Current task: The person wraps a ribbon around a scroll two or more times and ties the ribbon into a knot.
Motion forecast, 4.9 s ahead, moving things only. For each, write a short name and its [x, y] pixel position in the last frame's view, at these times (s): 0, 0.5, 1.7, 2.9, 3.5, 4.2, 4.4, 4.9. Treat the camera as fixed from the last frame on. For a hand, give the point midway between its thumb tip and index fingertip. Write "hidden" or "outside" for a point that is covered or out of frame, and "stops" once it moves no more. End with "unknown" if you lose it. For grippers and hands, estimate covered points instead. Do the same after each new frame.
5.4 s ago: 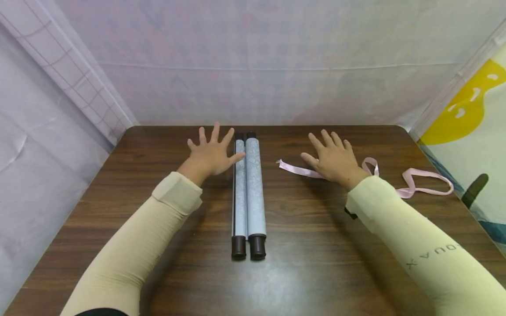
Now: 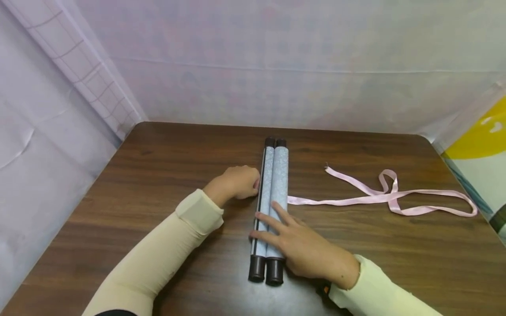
pink satin ribbon: hidden [389, 197] [365, 197] [348, 200] [347, 200] [346, 200] [343, 198] [330, 198]

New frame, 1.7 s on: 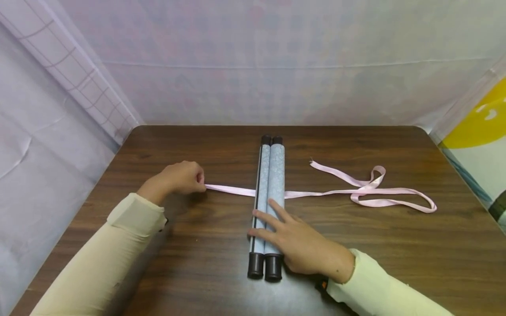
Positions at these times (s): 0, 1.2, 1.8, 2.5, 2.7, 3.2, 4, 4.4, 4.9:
pink satin ribbon: [360, 190] [343, 195] [342, 195] [341, 195] [338, 193] [325, 194] [311, 195] [303, 197] [301, 197]
left hand: [199, 188] [214, 177] [251, 191] [251, 192] [250, 190] [247, 186] [237, 176] [227, 173] [207, 172]

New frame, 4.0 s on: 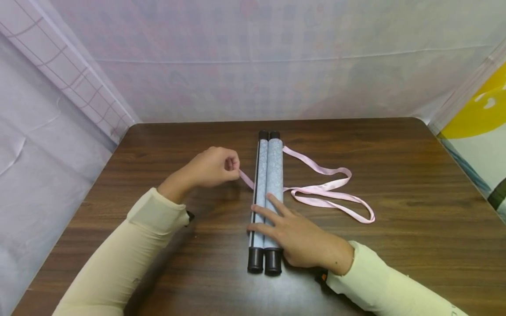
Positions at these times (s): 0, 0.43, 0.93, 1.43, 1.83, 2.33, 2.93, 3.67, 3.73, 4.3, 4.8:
pink satin ribbon: [308, 190] [300, 191] [299, 192] [298, 191] [297, 191] [297, 192] [296, 191] [298, 191] [298, 191] [296, 191] [326, 186]
left hand: [235, 172] [225, 169] [205, 169] [188, 177] [181, 186] [179, 192] [195, 184] [247, 188] stops

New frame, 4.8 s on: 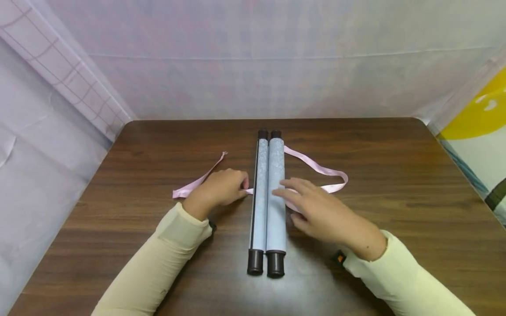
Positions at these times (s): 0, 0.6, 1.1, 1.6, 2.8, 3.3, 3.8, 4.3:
pink satin ribbon: [327, 188] [298, 195] [301, 191] [300, 194] [305, 177] [302, 177] [300, 180] [290, 177]
right hand: [281, 203] [316, 201] [320, 190] [323, 182] [324, 176] [311, 176] [306, 171] [300, 169]

